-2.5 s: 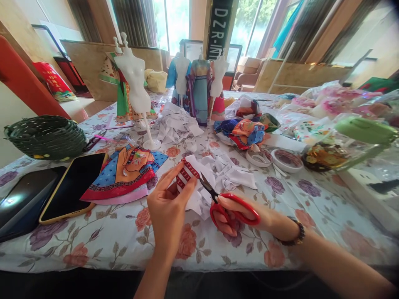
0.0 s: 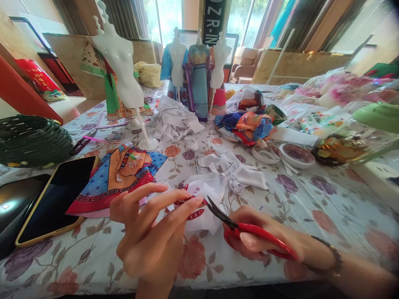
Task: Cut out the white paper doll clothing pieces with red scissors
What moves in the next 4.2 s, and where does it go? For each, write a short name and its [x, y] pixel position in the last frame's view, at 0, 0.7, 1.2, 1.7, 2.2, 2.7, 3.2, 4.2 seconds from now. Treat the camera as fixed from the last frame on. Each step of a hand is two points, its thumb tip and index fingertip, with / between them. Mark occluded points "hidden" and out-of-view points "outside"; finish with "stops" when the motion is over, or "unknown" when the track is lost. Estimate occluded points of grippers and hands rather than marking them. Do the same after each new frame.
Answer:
left hand: [183, 194]/[201, 201] [178, 196]/[200, 202] [177, 202]/[202, 206] unknown
right hand: [240, 241]/[260, 257] [237, 237]/[255, 257] [235, 231]/[257, 247] [235, 231]/[258, 248] [234, 231]/[251, 242] [233, 232]/[257, 246] [234, 233]/[258, 253] [238, 237]/[254, 253]

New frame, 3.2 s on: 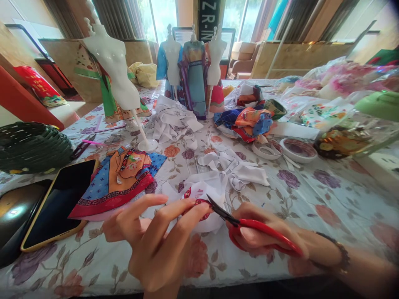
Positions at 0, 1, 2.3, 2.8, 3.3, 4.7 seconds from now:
red-handled scissors: [245, 225] [245, 227] [245, 229] [245, 231] [245, 231] [244, 237]
left hand: [191, 205]/[206, 208] [193, 210]/[208, 211] [196, 213]/[210, 214] [195, 213]/[211, 213] [197, 214]/[211, 216] [191, 196]/[203, 206]
right hand: [234, 232]/[260, 251] [239, 236]/[257, 251] [241, 234]/[247, 250] [244, 237]/[262, 262] [245, 238]/[264, 257] [248, 240]/[273, 277]

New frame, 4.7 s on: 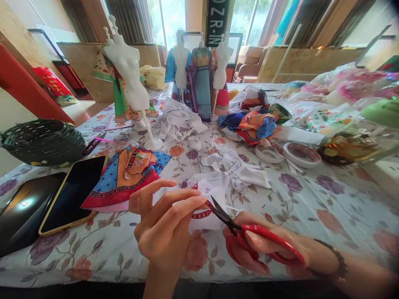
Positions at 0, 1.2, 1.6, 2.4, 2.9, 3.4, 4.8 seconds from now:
white sheet with red patterned strips: [206, 205] [208, 206] [207, 206] [205, 206] [205, 205] [212, 200] [212, 202]
left hand: [195, 192]/[205, 201] [197, 195]/[212, 207] [196, 194]/[210, 207] [197, 196]/[210, 206] [191, 203]/[189, 207] [202, 194]/[208, 223] [211, 203]/[208, 200]
right hand: [246, 233]/[269, 271] [245, 227]/[263, 269] [246, 228]/[261, 274] [243, 227]/[266, 269] [243, 237]/[264, 268] [236, 239]/[258, 272] [230, 239]/[250, 260]

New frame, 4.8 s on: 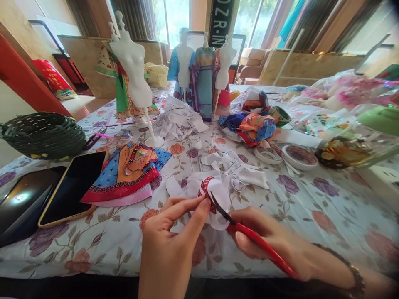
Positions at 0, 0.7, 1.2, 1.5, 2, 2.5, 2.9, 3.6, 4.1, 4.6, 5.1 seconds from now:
red-handled scissors: [240, 228] [250, 228] [251, 229] [249, 228] [247, 227] stops
left hand: [211, 199]/[208, 197] [217, 197]/[213, 201] [217, 198]/[214, 200] [216, 199]/[211, 203] [215, 197]/[211, 202] [218, 202]/[211, 204] [217, 201]/[211, 204] [213, 193]/[212, 197] stops
right hand: [228, 234]/[246, 256] [235, 234]/[253, 254] [245, 232]/[272, 249] [242, 232]/[271, 248] [233, 235]/[267, 254] [234, 233]/[268, 258] [234, 231]/[270, 259] [238, 230]/[267, 262] [237, 228]/[259, 256] [238, 228]/[264, 256] [238, 229]/[260, 261]

